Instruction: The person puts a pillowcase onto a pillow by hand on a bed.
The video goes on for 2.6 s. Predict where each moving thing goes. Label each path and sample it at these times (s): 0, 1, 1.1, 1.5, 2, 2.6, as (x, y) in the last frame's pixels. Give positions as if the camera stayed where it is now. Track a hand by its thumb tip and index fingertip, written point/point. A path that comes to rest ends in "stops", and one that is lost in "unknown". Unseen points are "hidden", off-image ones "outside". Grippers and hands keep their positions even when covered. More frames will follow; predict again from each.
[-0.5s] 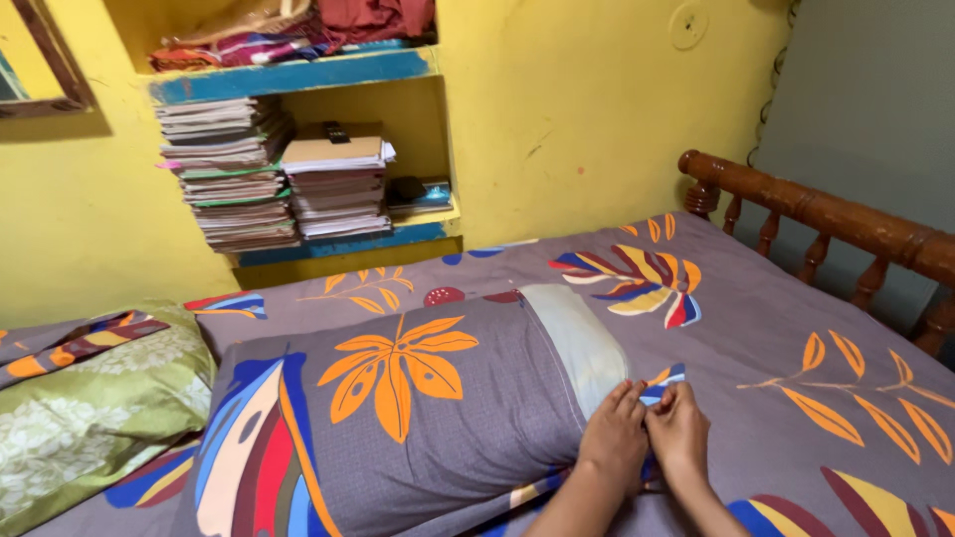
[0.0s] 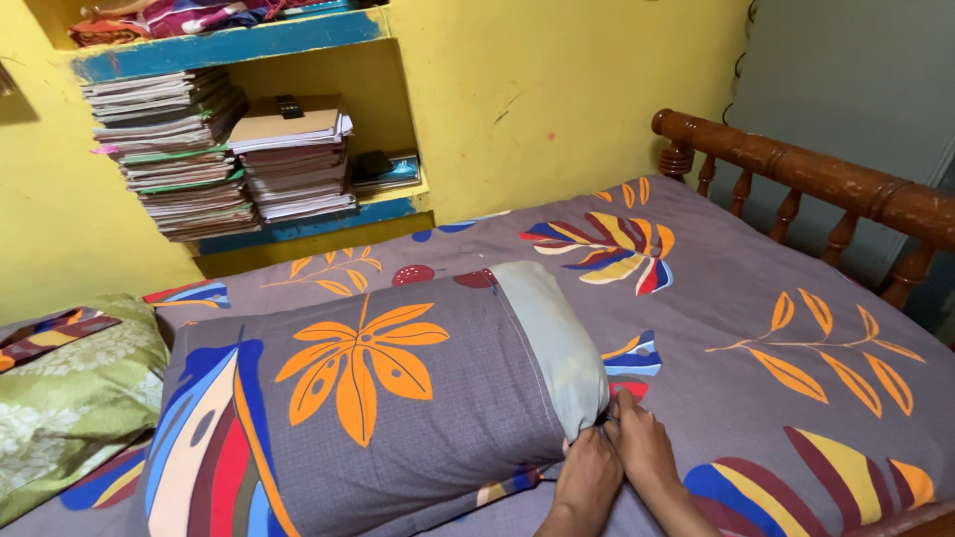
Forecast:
purple leaf-print pillowcase: (366, 406) (244, 381) (229, 394) (248, 423) (324, 433) (352, 426)
pale grey-blue pillow: (552, 343) (426, 214) (425, 219) (484, 280) (563, 325) (577, 379)
left hand: (598, 465)/(590, 456) (381, 202)/(367, 209) (382, 206)/(371, 214) (478, 321)/(458, 269) (533, 378)/(513, 306) (602, 450)/(580, 396)
right hand: (609, 422)/(620, 407) (464, 256)/(443, 262) (457, 309)/(449, 267) (519, 343)/(525, 317) (610, 355)/(610, 343) (645, 438)/(648, 443)

